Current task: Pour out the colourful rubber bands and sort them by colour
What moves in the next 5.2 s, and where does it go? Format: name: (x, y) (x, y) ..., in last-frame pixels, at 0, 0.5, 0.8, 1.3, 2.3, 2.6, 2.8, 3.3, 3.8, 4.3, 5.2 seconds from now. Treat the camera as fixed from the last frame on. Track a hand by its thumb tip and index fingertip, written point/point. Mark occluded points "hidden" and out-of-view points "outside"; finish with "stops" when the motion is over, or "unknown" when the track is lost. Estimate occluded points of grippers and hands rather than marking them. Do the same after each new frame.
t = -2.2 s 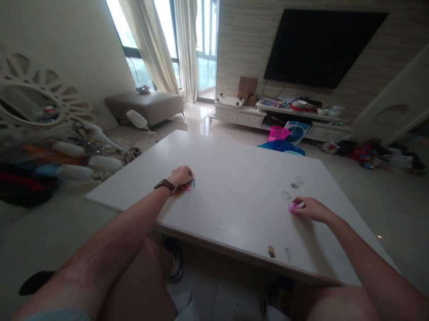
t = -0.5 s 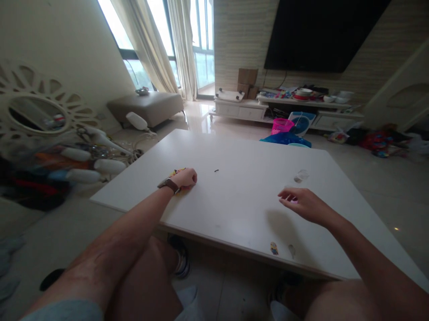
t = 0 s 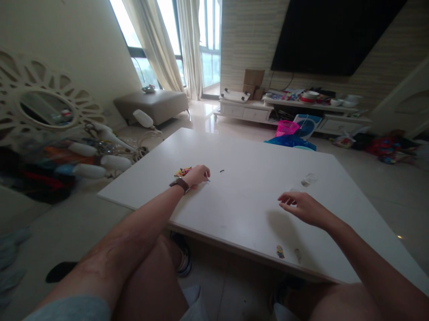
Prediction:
light blue rubber band: (208, 181) (221, 177) stops
pink rubber band: hidden hidden hidden hidden (211, 184) (222, 191) (221, 196) (217, 197) stops
left hand: (206, 179)/(208, 178) (218, 179)/(220, 176) (212, 180)/(214, 176) (194, 187)/(196, 187) (210, 185)/(212, 182) (220, 193)/(224, 189) (218, 197)/(223, 193) (214, 199)/(215, 196) (205, 178)/(206, 178) (192, 185)/(195, 183) (199, 180)/(200, 180)
right hand: (279, 203)/(279, 205) (284, 209)/(283, 210) (285, 210)/(283, 211) (275, 210)/(274, 210) (283, 213)/(281, 213) (283, 214)/(280, 214) (282, 215)/(280, 215) (278, 216)/(276, 216) (274, 218)/(272, 218) (279, 218)/(276, 217) (279, 220)/(276, 218)

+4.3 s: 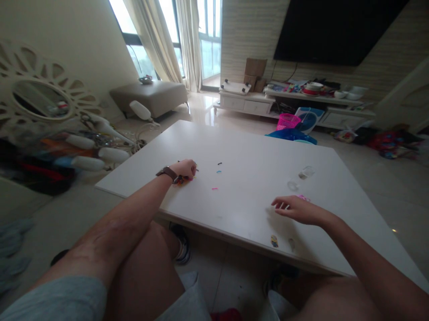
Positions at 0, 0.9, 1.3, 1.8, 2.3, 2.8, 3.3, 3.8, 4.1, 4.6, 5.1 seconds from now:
orange rubber band: hidden hidden hidden (206, 170) (202, 170) (236, 167) stops
yellow rubber band: hidden hidden hidden hidden hidden hidden (222, 173) (228, 176) (233, 180) (233, 180) (234, 186)
left hand: (190, 178)/(193, 176) (197, 173)/(198, 173) (201, 171)/(203, 170) (209, 170)/(208, 169) (204, 166)/(201, 167) (204, 168)/(202, 170) (209, 171)/(207, 173) (213, 177)/(212, 177) (217, 185)/(220, 179) (215, 185)/(218, 183) (212, 191)/(213, 195)
right hand: (275, 210)/(272, 210) (275, 212)/(272, 211) (272, 208)/(270, 208) (222, 183)/(224, 181) (202, 169)/(202, 171) (238, 167)/(238, 170) (223, 171)/(223, 170) (230, 175)/(229, 177) (237, 180)/(235, 182) (235, 181)/(233, 182) (237, 187)/(235, 187)

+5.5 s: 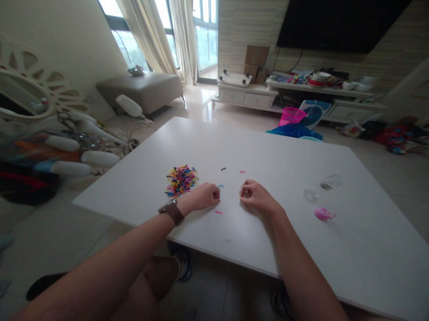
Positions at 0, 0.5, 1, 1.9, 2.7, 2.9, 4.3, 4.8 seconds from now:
orange rubber band: hidden hidden hidden hidden hidden hidden (187, 170) (222, 189)
left hand: (217, 201)/(218, 204) (215, 197)/(220, 195) (189, 172)/(190, 172) (177, 177)/(174, 178) (178, 175)/(177, 176) (178, 174)/(177, 176) (192, 170)/(188, 170) (221, 189)/(221, 188)
right hand: (244, 199)/(242, 199) (245, 199)/(243, 200) (245, 197)/(243, 199) (244, 189)/(242, 190) (244, 189)/(242, 190) (244, 189)/(241, 190) (249, 179)/(248, 180) (225, 191)/(224, 187)

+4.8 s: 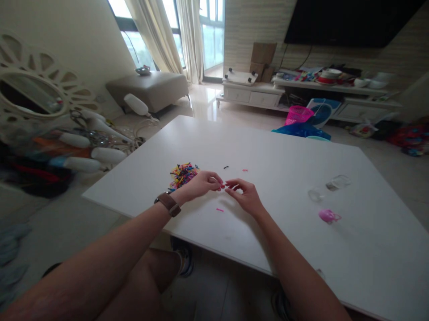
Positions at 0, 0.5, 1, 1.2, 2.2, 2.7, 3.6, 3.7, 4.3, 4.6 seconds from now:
orange rubber band: (223, 186) (245, 177) (246, 173) stops
pink rubber band: hidden (220, 187) (218, 190) (219, 198) (220, 209) stops
black rubber band: hidden hidden hidden hidden hidden hidden (207, 172) (211, 171) (226, 167) (226, 167)
left hand: (222, 187)/(223, 186) (223, 186)/(222, 186) (215, 192)/(219, 192) (215, 196)/(220, 199) (212, 205)/(218, 202) (188, 187)/(190, 188) (204, 174)/(207, 175) (208, 173)/(212, 173) (221, 171)/(225, 171) (221, 172)/(225, 172)
right hand: (226, 189)/(225, 185) (245, 177)/(245, 178) (249, 169)/(249, 167) (252, 172)/(251, 170) (251, 179)/(248, 177) stops

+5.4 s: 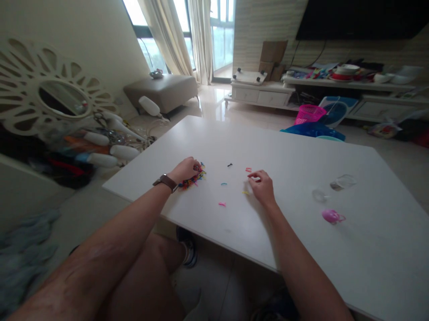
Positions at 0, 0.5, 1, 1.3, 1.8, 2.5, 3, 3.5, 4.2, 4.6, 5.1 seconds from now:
pink rubber band: hidden hidden hidden hidden hidden (199, 164) (229, 183) (232, 186) (222, 202) stops
yellow rubber band: hidden hidden hidden hidden hidden hidden hidden hidden (220, 182) (224, 184) (236, 186)
left hand: (197, 172)/(201, 169) (197, 169)/(197, 170) (194, 164)/(196, 165) (194, 162)/(195, 161) (194, 164)/(195, 162) (198, 166)/(199, 164) (228, 184)/(231, 183) (231, 186)/(233, 184) (217, 184)/(222, 183) (221, 187)/(225, 184) (225, 191)/(227, 187)
right hand: (250, 178)/(248, 178) (250, 178)/(248, 178) (250, 179)/(248, 178) (250, 179)/(247, 178) (249, 179)/(247, 179) (249, 179)/(246, 179) (231, 187)/(230, 185) (232, 186)/(232, 186) (224, 204)/(224, 206) (230, 192)/(230, 192) (237, 186)/(236, 185)

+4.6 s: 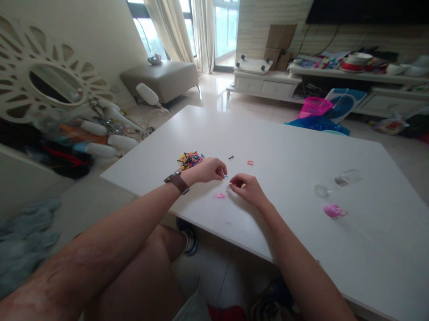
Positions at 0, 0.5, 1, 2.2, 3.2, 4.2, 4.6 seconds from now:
yellow rubber band: (225, 177) (237, 179) (246, 184) (246, 185) (249, 186) stops
left hand: (222, 179)/(226, 177) (226, 183)/(228, 180) (210, 195)/(213, 197) (216, 187)/(216, 181) (192, 171)/(191, 170) (195, 172)/(196, 172) (195, 166)/(193, 167)
right hand: (231, 185)/(231, 185) (238, 179)/(237, 178) (249, 184)/(248, 185) (252, 188)/(246, 188) (254, 188)/(249, 189) (252, 184)/(249, 183) (250, 183)/(248, 183)

